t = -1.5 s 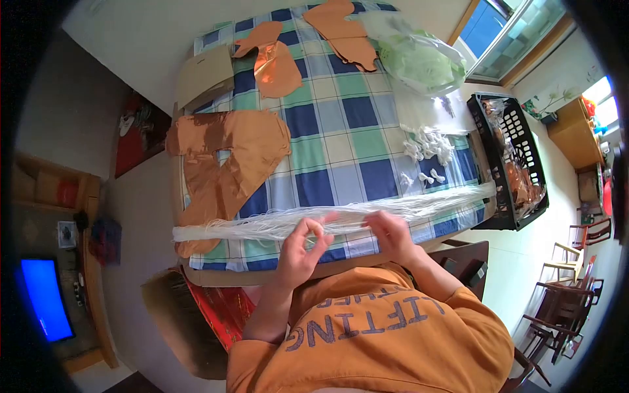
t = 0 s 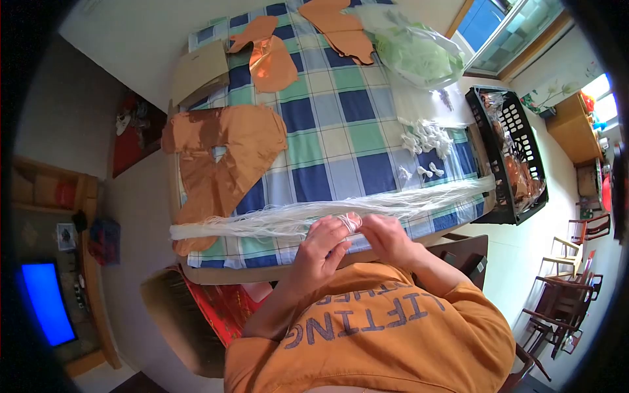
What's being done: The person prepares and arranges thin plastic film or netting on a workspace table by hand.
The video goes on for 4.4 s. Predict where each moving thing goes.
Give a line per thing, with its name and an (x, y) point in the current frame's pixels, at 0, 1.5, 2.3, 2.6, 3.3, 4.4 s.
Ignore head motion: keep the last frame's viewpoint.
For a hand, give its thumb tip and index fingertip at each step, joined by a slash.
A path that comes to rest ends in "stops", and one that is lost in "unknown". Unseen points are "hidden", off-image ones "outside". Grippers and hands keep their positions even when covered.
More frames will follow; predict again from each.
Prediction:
white string wound into a small bundle: (349, 223) (341, 225) (340, 226) (334, 227) (321, 214) (330, 216)
left hand: (348, 244)/(358, 228) (335, 236)/(345, 223) (338, 235)/(340, 225) (339, 234)/(341, 236) (322, 221)/(322, 216) (333, 228)/(341, 219)
right hand: (360, 237)/(360, 228) (346, 237)/(338, 221) (357, 230)/(352, 225) (355, 233)/(338, 211) (351, 236)/(348, 218) (341, 241)/(337, 236)

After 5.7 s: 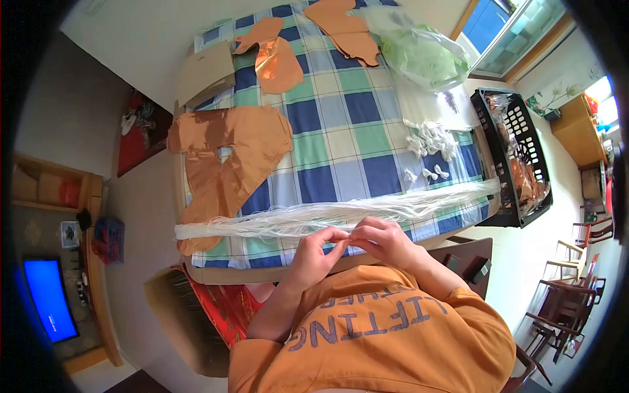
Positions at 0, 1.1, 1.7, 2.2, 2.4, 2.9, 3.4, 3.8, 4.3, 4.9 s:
white string wound into a small bundle: hidden (346, 227) (356, 235) (356, 231) (383, 165) (395, 163) stops
white string wound into a small bundle: hidden hidden hidden hidden hidden hidden (370, 210) (354, 209) (353, 217) (343, 214)
left hand: (346, 241)/(348, 240) (343, 236)/(340, 232) (350, 239)/(349, 236) (351, 232)/(352, 229) (351, 221)/(351, 217) (376, 209)/(375, 206) (371, 218)/(370, 211) (332, 213)/(343, 188) (344, 218)/(344, 189) (352, 252)/(355, 229)
right hand: (354, 244)/(354, 238) (351, 256)/(351, 251) (356, 233)/(360, 227) (361, 235)/(364, 229) (395, 170)/(394, 166) (411, 179)/(410, 167) (380, 225)/(378, 192) (378, 220)/(377, 235) (366, 228)/(358, 239) (360, 238)/(357, 238)

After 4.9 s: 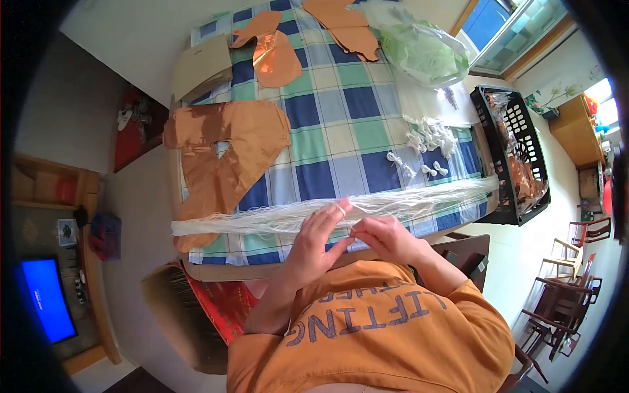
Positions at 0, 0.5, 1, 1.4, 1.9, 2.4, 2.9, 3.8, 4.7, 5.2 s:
white string wound into a small bundle: (342, 210) (336, 207) (337, 209) (358, 253) (355, 254) (338, 218) (343, 219) (353, 220) (362, 230) (359, 222)
left hand: (351, 249)/(355, 226) (353, 252)/(357, 221) (349, 234)/(348, 208) (347, 281)/(366, 256) (345, 281)/(363, 257) (346, 237)/(349, 217) (347, 237)/(344, 232) (345, 230)/(343, 226) (357, 237)/(353, 232) (353, 227)/(349, 225)
right hand: (359, 234)/(357, 235) (358, 245)/(360, 239) (356, 244)/(355, 239) (361, 227)/(360, 221) (369, 222)/(368, 215) (354, 231)/(350, 227) (354, 240)/(348, 231) (366, 231)/(368, 226) (357, 213)/(359, 208) (358, 225)/(359, 222)

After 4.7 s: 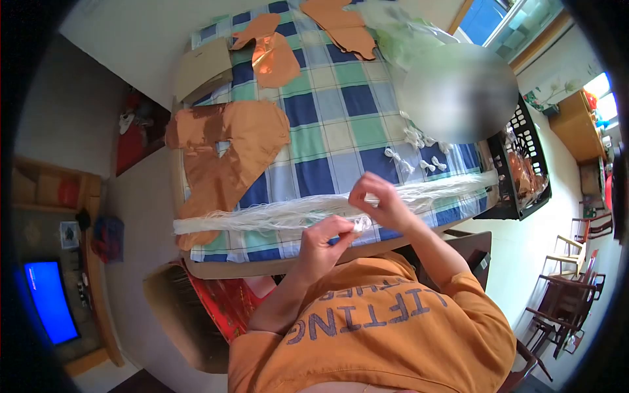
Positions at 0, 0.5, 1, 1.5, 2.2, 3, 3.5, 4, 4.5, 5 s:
white string wound into a small bundle: (360, 224) (357, 216) (352, 217) (358, 197) (411, 164) hidden hidden hidden hidden hidden
white string wound into a small bundle: hidden hidden hidden hidden hidden hidden hidden hidden (354, 223) (351, 203)
left hand: (355, 231)/(351, 226) (351, 221)/(347, 219) (349, 212)/(346, 213) (357, 211)/(353, 209) (346, 212)/(347, 207) (355, 201)/(354, 199) (353, 188)/(349, 190) (379, 207)/(380, 200) (326, 221)/(326, 209) (356, 221)/(360, 211)
right hand: (355, 207)/(356, 202) (356, 220)/(357, 216) (358, 229)/(359, 227) (361, 206)/(363, 202) (408, 166)/(407, 154) (430, 163)/(429, 157) (432, 163)/(434, 151) (353, 210)/(345, 193) (373, 205)/(370, 207) (363, 226)/(362, 222)

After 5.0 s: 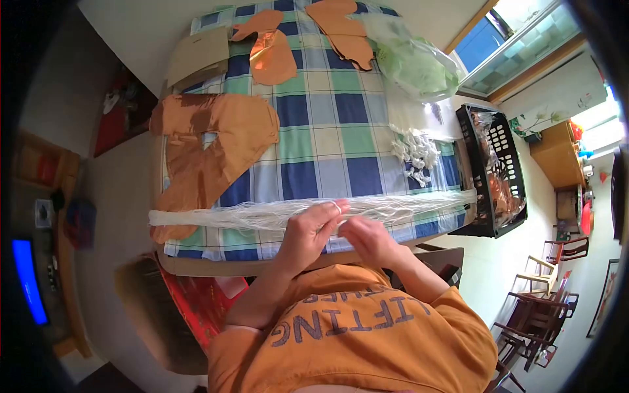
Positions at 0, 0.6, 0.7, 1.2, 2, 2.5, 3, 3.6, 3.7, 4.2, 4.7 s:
white string wound into a small bundle: (338, 209) (348, 210) (341, 206) (365, 210) (368, 230) (344, 206) (348, 222) (341, 220) (354, 236) (341, 213) hidden
left hand: (343, 227)/(348, 217) (346, 227)/(354, 218) (342, 230)/(350, 222) (359, 226)/(374, 216) (366, 241)/(372, 236) (341, 212)/(353, 210) (339, 225)/(348, 223) (336, 230)/(346, 223) (343, 241)/(352, 231) (338, 227)/(341, 222) (338, 230)/(341, 230)
right hand: (348, 233)/(347, 229) (346, 235)/(345, 234) (355, 231)/(354, 230) (333, 226)/(333, 224) (349, 217)/(343, 221) (328, 225)/(329, 204) (352, 217)/(350, 219) (354, 230)/(349, 227) (352, 226)/(350, 221) (348, 230)/(344, 227) (344, 237)/(341, 225)

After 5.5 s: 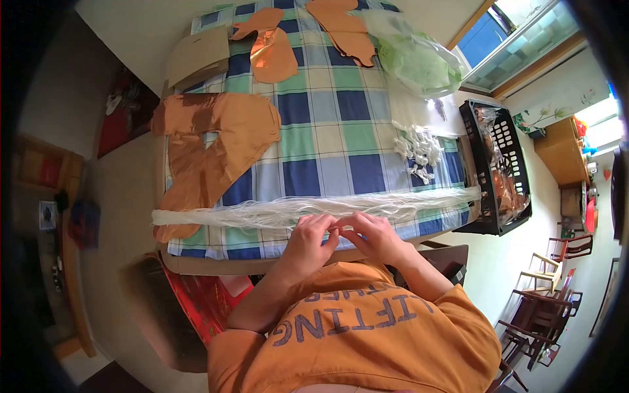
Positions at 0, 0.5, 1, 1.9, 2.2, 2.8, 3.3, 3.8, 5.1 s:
white string wound into a small bundle: hidden (339, 219) (344, 225) (364, 241) (332, 209) (343, 214) (342, 217) (339, 212) (387, 167)
left hand: (338, 233)/(336, 226) (325, 215)/(325, 202) (337, 232)/(340, 225) (353, 243)/(356, 236) (333, 220)/(331, 217) (337, 225)/(336, 222) (332, 223)/(333, 218) (333, 216)/(333, 213) (338, 209)/(340, 206)
right hand: (344, 232)/(342, 223) (349, 230)/(348, 224) (351, 222)/(348, 228) (344, 222)/(344, 223) (342, 240)/(341, 234) (347, 239)/(345, 237) (344, 239)/(345, 234) (346, 232)/(347, 216) (395, 181)/(396, 177)

